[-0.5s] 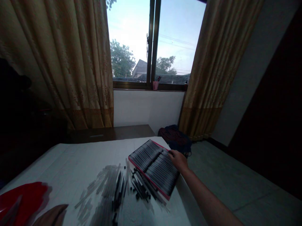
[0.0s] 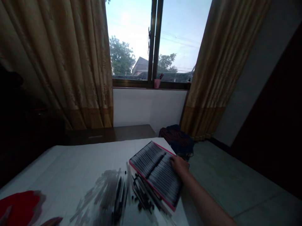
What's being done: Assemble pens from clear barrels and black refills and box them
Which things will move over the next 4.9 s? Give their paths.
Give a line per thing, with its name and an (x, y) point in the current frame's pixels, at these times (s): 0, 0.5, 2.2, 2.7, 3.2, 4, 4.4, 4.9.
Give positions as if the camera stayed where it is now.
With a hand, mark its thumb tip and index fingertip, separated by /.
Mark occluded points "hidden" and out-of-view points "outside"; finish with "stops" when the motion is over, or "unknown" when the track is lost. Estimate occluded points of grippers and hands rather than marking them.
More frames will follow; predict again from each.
right hand: (172, 160)/(170, 160) (168, 188)/(163, 181) (163, 221)/(158, 211) (163, 221)/(160, 217) unknown

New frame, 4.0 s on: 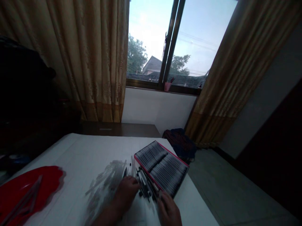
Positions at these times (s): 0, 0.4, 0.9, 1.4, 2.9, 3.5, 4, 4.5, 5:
clear pen barrel: hidden hidden hidden hidden hidden hidden (112, 191) (93, 193) (98, 202)
black pen refill: hidden hidden hidden hidden (129, 174) (140, 200) (150, 192) (139, 192) (108, 195)
left hand: (137, 189)/(140, 189) (141, 187)/(141, 188) (144, 188)/(143, 190) (140, 188)/(141, 190) (133, 176)/(130, 176) (140, 204)/(142, 196) (111, 195)/(114, 189) (88, 200)/(92, 195) (94, 209)/(100, 203)
right hand: (160, 200)/(157, 196) (161, 203)/(158, 192) (160, 203)/(157, 193) (159, 204)/(157, 194) (144, 203)/(140, 196) (142, 209)/(139, 199) (154, 198)/(149, 196) (141, 200)/(138, 200) (109, 196)/(105, 194)

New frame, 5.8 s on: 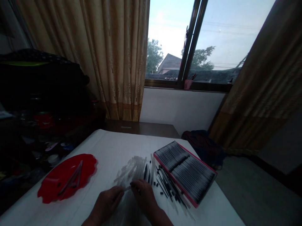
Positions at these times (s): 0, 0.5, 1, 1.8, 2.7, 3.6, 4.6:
clear pen barrel: (126, 188) (130, 186) (146, 189) (151, 191) (154, 194) (153, 188) (149, 195)
left hand: (122, 194)/(126, 191) (126, 190)/(127, 190) (142, 193)/(141, 196) (147, 194)/(144, 197) (150, 198)/(148, 199) (150, 186)/(147, 182) (145, 192)/(144, 191)
right hand: (135, 187)/(129, 185) (136, 185)/(132, 183) (153, 185)/(149, 191) (157, 188)/(157, 200) (161, 193)/(160, 201) (171, 189)/(170, 203) (154, 199)/(152, 200)

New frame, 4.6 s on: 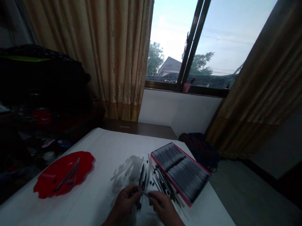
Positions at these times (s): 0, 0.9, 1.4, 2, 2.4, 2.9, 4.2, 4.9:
clear pen barrel: (145, 193) (152, 192) (151, 191) (137, 192) (137, 192) (140, 199) (190, 167) hidden
clear pen cap: hidden (113, 177) (117, 177) (129, 183) (128, 185) hidden hidden hidden
left hand: (141, 190)/(140, 189) (113, 180)/(114, 179) (118, 178)/(118, 175) (129, 183)/(128, 180) (130, 185)/(129, 182) (135, 199)/(137, 201) (112, 173)/(112, 168) (111, 177)/(112, 173)
right hand: (150, 197)/(147, 198) (154, 194)/(150, 195) (154, 195)/(150, 194) (142, 197)/(139, 197) (142, 197)/(139, 199) (146, 201)/(145, 207) (191, 168)/(188, 166) (195, 168)/(193, 167)

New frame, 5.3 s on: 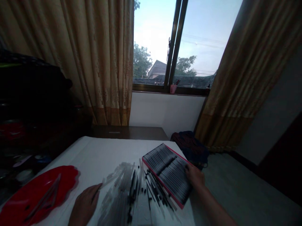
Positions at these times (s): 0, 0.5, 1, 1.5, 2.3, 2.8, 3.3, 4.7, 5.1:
clear pen barrel: hidden hidden hidden hidden hidden hidden (129, 194) (136, 202) (136, 200)
black pen refill: hidden hidden hidden hidden hidden hidden (156, 195) (144, 200) hidden
left hand: (98, 192)/(101, 186) (100, 191)/(102, 188) (99, 193)/(101, 190) (100, 194)/(101, 192) (102, 189)/(103, 186) (127, 197)/(130, 197) (128, 197)/(131, 192) (132, 204)/(137, 200) (134, 206)/(137, 201)
right hand: (187, 168)/(185, 167) (185, 169)/(184, 166) (144, 177)/(144, 177) (141, 179)/(140, 181) (139, 204)/(139, 200) (147, 209)/(144, 209) (162, 204)/(159, 202) (146, 200)/(143, 194) (154, 212)/(148, 210)

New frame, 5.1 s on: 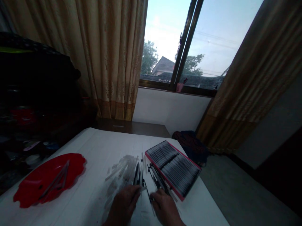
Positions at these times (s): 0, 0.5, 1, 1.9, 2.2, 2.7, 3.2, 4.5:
clear pen barrel: (141, 189) (148, 190) (151, 192) (149, 194) (149, 196) (149, 197) (150, 197) (146, 199)
left hand: (139, 194)/(142, 190) (144, 197)/(148, 192) (148, 199)/(151, 195) (146, 200)/(150, 196) (146, 201)/(151, 197) (144, 201)/(150, 199) (145, 202)/(150, 200) (138, 199)/(137, 205)
right hand: (156, 201)/(150, 199) (158, 187)/(156, 186) (159, 190)/(156, 188) (156, 195)/(153, 192) (156, 195)/(154, 199) (156, 196)/(153, 194) (156, 195)/(153, 196) (157, 194)/(156, 202)

